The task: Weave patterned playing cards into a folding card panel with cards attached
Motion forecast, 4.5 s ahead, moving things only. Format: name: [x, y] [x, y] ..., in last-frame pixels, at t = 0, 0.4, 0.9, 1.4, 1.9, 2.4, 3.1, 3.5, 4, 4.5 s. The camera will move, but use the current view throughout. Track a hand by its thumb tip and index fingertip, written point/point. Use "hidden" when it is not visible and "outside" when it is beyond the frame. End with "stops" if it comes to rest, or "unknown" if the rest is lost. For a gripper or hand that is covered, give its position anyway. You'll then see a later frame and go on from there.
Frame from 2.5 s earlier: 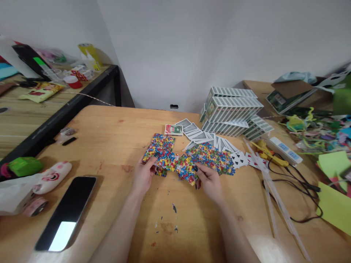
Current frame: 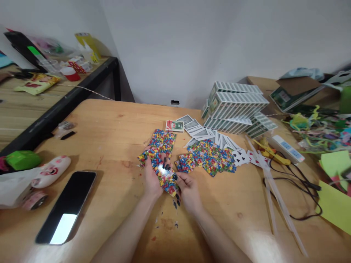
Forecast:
colorful patterned woven card strip: [161, 172] [161, 172] [163, 171] [155, 166] [145, 163] [150, 167] [152, 170] [153, 170] [155, 170] [159, 171]
colorful patterned playing card: [185, 164] [185, 164] [187, 161] [187, 162] [173, 176] [170, 177] hidden hidden hidden hidden
left hand: [150, 154]/[156, 151] [151, 154]/[159, 151] [148, 154]/[154, 145] [141, 152]/[147, 145] [128, 151]/[135, 146] [129, 154]/[133, 145] [133, 158]/[135, 150] [136, 158]/[135, 150] [140, 159]/[139, 150] [149, 159]/[148, 151]
right hand: [174, 175]/[170, 178] [175, 175]/[170, 176] [187, 166]/[198, 154] [192, 167]/[191, 162] [182, 180]/[177, 165] [173, 185]/[171, 167] [162, 188]/[170, 168] stops

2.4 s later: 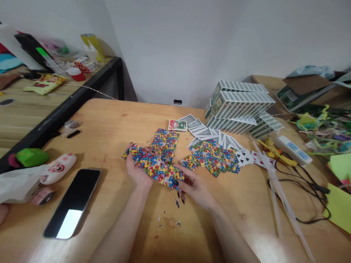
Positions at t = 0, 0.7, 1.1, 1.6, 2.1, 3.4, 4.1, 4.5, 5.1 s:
colorful patterned woven card strip: [154, 166] [155, 169] [156, 169] [158, 169] [162, 170] [160, 175] [172, 192] [175, 196] [175, 195]
left hand: [133, 152]/[137, 144] [137, 156]/[138, 149] [140, 157]/[138, 148] [143, 157]/[142, 149] [152, 158]/[152, 150] [149, 146]/[159, 142] [172, 156]/[181, 156] [172, 155]/[184, 159] [175, 169]/[182, 157]
right hand: [176, 184]/[174, 166] [165, 187]/[173, 167] [166, 187]/[174, 167] [166, 187]/[175, 167] [166, 185]/[176, 167] [176, 186]/[171, 178] [178, 183]/[172, 176] [177, 184]/[171, 179] [179, 179]/[172, 172]

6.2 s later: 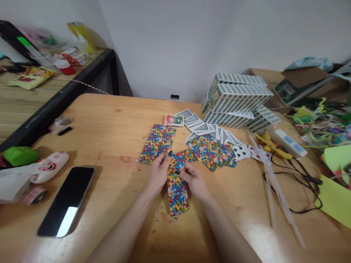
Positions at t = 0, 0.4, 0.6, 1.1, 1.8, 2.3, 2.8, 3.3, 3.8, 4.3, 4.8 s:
colorful patterned woven card strip: [177, 184] [183, 173] [182, 173] [183, 174] [183, 170] [180, 170] [183, 168] [181, 171] [190, 161] [192, 156] [192, 158]
left hand: [171, 156]/[169, 163] [178, 163]/[178, 162] [176, 161]/[177, 161] [180, 163]/[179, 168] [175, 158]/[173, 152] [177, 160]/[176, 164] [178, 161]/[178, 158] [180, 162]/[180, 164] [186, 170]/[185, 175] [177, 167]/[182, 163] [177, 168]/[182, 163]
right hand: [177, 171]/[179, 174] [187, 160]/[187, 165] [187, 160]/[187, 165] [190, 160]/[189, 165] [180, 170]/[176, 161] [188, 161]/[188, 165] [191, 160]/[190, 159] [189, 161]/[190, 162] [203, 155]/[203, 157] [205, 157]/[202, 151] [206, 156]/[204, 147]

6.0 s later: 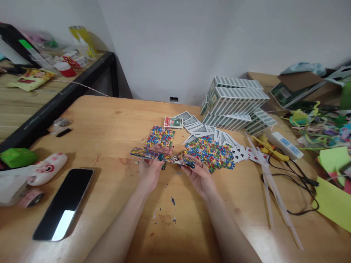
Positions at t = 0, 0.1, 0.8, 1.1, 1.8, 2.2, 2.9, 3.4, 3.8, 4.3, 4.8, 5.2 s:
colorful patterned woven card strip: [163, 157] [163, 157] [166, 158] [167, 159] [170, 161] [169, 163] [171, 161] [171, 160] [171, 161] [170, 160] [167, 160] [159, 161]
left hand: [164, 156]/[163, 147] [162, 155]/[161, 147] [158, 154]/[160, 151] [158, 154]/[161, 152] [163, 156]/[164, 153] [163, 156]/[165, 153] [170, 163]/[165, 155] [169, 161]/[166, 154] [169, 160]/[166, 156] [168, 159]/[166, 155] [167, 158]/[165, 154] [155, 158]/[158, 145]
right hand: [191, 166]/[189, 157] [192, 165]/[190, 156] [189, 165]/[192, 160] [189, 166]/[192, 163] [189, 167]/[188, 165] [188, 169]/[185, 165] [190, 167]/[190, 165] [190, 167]/[190, 166] [190, 168]/[190, 166] [190, 168]/[189, 166] [188, 170]/[185, 164] [175, 178]/[177, 159]

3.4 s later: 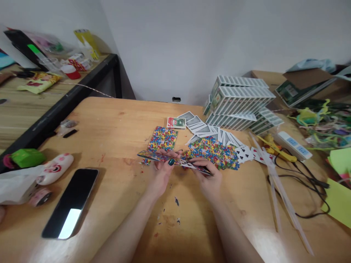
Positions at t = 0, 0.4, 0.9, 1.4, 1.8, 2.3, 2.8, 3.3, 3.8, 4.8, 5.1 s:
colorful patterned woven card strip: [174, 161] [175, 161] [174, 161] [171, 161] [163, 161] [163, 163] [162, 163] [160, 163] [161, 163] [174, 163] [176, 156]
left hand: [172, 161]/[170, 154] [172, 161]/[169, 156] [172, 159]/[170, 156] [170, 159]/[168, 154] [159, 158]/[161, 146] [158, 151]/[160, 144] [158, 151]/[161, 144] [156, 151]/[161, 146] [157, 152]/[162, 147] [167, 157]/[167, 149] [169, 156]/[165, 151]
right hand: [193, 168]/[194, 166] [194, 168]/[194, 167] [194, 169]/[193, 167] [192, 171]/[189, 165] [179, 178]/[180, 159] [174, 182]/[177, 163] [174, 182]/[177, 164] [175, 182]/[177, 163] [174, 182]/[177, 163] [186, 170]/[174, 173] [194, 164]/[192, 166]

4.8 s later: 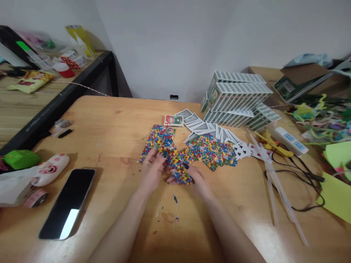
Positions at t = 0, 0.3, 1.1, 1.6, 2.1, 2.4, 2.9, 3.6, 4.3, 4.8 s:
colorful patterned woven card strip: [172, 161] [174, 154] [181, 161] [181, 159] [193, 148] [194, 147] [193, 151] stops
colorful patterned folding card panel: [159, 142] [159, 142] [159, 142] [159, 142] [159, 145] [160, 149] [158, 169] [182, 171] [181, 173] [181, 174]
left hand: [164, 155]/[164, 147] [166, 154]/[162, 149] [174, 163]/[172, 159] [171, 157]/[170, 159] [158, 154]/[151, 141] [154, 153]/[147, 143] [155, 166]/[152, 165] [170, 168]/[171, 167] [172, 170]/[172, 170] [172, 175]/[173, 163]
right hand: [184, 168]/[172, 171] [192, 162]/[189, 163] [191, 163]/[192, 164] [193, 160]/[194, 161] [207, 153]/[217, 147] [209, 154]/[222, 147] [195, 164]/[206, 148] [198, 167]/[199, 166] [192, 170]/[193, 169] [191, 172]/[190, 170]

